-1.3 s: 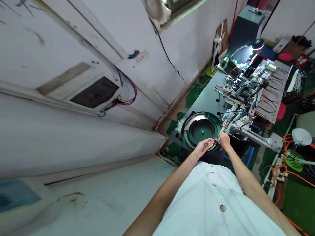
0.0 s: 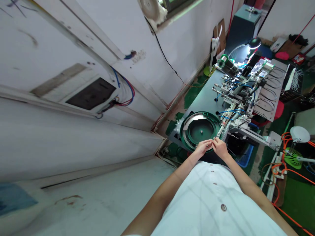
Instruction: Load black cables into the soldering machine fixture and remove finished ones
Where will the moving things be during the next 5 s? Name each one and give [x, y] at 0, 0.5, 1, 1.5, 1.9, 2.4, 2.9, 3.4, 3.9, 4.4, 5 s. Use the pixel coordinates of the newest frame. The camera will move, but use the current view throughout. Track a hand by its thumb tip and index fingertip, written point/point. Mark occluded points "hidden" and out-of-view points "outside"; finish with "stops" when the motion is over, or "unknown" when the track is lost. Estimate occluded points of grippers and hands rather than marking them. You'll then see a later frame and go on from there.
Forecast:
left hand: [212, 143]/[212, 140] [209, 140]/[210, 140] [209, 140]/[210, 140] [207, 139]/[210, 138] [207, 138]/[210, 138] [209, 139]/[210, 140] [212, 140]/[212, 140] [212, 142]/[213, 141] [210, 142]/[211, 141] [210, 142]/[212, 141] [207, 138]/[212, 138]
right hand: [213, 142]/[212, 143] [219, 136]/[217, 137] [219, 135]/[218, 136] [219, 135]/[218, 137] [212, 141]/[210, 140] [211, 141]/[208, 140] [212, 141]/[210, 141] [219, 138]/[217, 139] [219, 136]/[217, 137] [219, 135]/[218, 136] [215, 140]/[212, 140]

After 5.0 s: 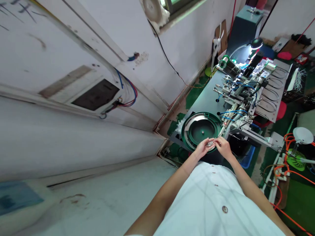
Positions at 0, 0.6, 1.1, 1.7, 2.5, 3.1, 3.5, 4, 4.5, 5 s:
left hand: [208, 138]/[213, 139] [213, 141]/[214, 142] [212, 141]/[214, 143] [210, 143]/[212, 142] [208, 139]/[212, 139] [214, 142]/[214, 143] [214, 143]/[215, 144] [213, 143]/[214, 144] stops
right hand: [216, 141]/[214, 141] [215, 142]/[213, 143] [216, 142]/[215, 144] [220, 135]/[219, 137] [213, 144]/[210, 144] [214, 142]/[213, 143] [215, 143]/[214, 145] [220, 137]/[219, 138] [220, 136]/[219, 137] [231, 134]/[231, 132]

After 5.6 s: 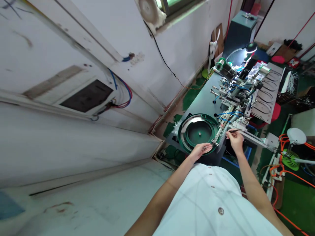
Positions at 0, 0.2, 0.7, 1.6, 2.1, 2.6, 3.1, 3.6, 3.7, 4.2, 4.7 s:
black tweezers: [233, 131] [224, 136] [223, 136] [223, 135] [224, 139] [211, 146] [213, 144] [211, 145] [210, 146] [219, 136] [215, 136]
right hand: [228, 132]/[229, 131] [220, 137]/[220, 136] [220, 136]/[219, 137] [220, 134]/[219, 135] [221, 140]/[218, 140] [212, 147]/[207, 145] [213, 143]/[210, 144] [213, 146]/[210, 145] [212, 147]/[209, 146] [218, 137]/[217, 138] [217, 138]/[216, 137]

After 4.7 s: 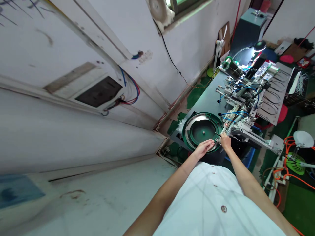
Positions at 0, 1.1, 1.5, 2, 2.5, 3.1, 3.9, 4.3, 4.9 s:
black tweezers: [219, 135] [221, 137] [220, 137] [221, 138] [227, 138] [220, 135] [221, 142] [216, 144] [215, 145]
right hand: [221, 137]/[220, 136] [221, 136]/[220, 137] [221, 138]/[219, 136] [221, 138]/[219, 137] [225, 138]/[224, 139] [221, 136]/[220, 137] [218, 141]/[216, 141] [214, 144]/[211, 144] [215, 146]/[214, 146]

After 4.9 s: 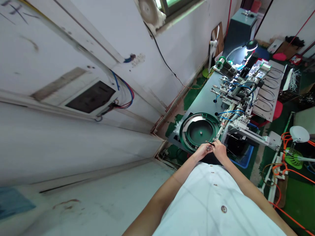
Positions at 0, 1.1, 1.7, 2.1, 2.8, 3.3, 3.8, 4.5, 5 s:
black tweezers: [212, 144] [215, 136] [219, 142] [213, 146] [222, 137] [216, 136] [219, 139] [212, 147] [222, 138]
left hand: [212, 145]/[212, 145] [209, 147]/[211, 143] [208, 143]/[211, 141] [210, 144]/[212, 142] [209, 144]/[212, 145] [208, 144]/[211, 144] [205, 140]/[211, 141] [211, 145]/[212, 145] [210, 144]/[213, 146]
right hand: [213, 146]/[212, 146] [218, 137]/[217, 137] [216, 141]/[215, 142] [212, 147]/[209, 147] [220, 137]/[219, 139] [218, 138]/[217, 137] [216, 139]/[215, 139] [213, 147]/[211, 147] [220, 138]/[218, 139]

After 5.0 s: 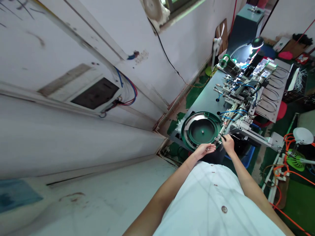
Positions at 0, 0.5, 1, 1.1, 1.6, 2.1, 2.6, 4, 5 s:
handful of small metal connectors: [208, 149] [207, 149] [207, 149] [207, 149] [208, 149] [207, 149] [208, 149] [181, 155] [176, 153]
black tweezers: [223, 138] [218, 135] [222, 136] [225, 137] [226, 138] [226, 138] [226, 139] [193, 140] [192, 138]
left hand: [212, 144]/[214, 146] [210, 144]/[213, 146] [210, 144]/[213, 145] [210, 144]/[214, 145] [210, 144]/[214, 145] [210, 144]/[214, 146] [210, 144]/[214, 145] [182, 149]/[183, 151] [177, 147]/[177, 147]
right hand: [221, 138]/[220, 138] [220, 136]/[218, 136] [221, 136]/[219, 137] [223, 135]/[221, 136] [224, 137]/[223, 136] [223, 137]/[222, 136] [224, 137]/[222, 137] [190, 141]/[189, 142] [188, 140]/[189, 140]

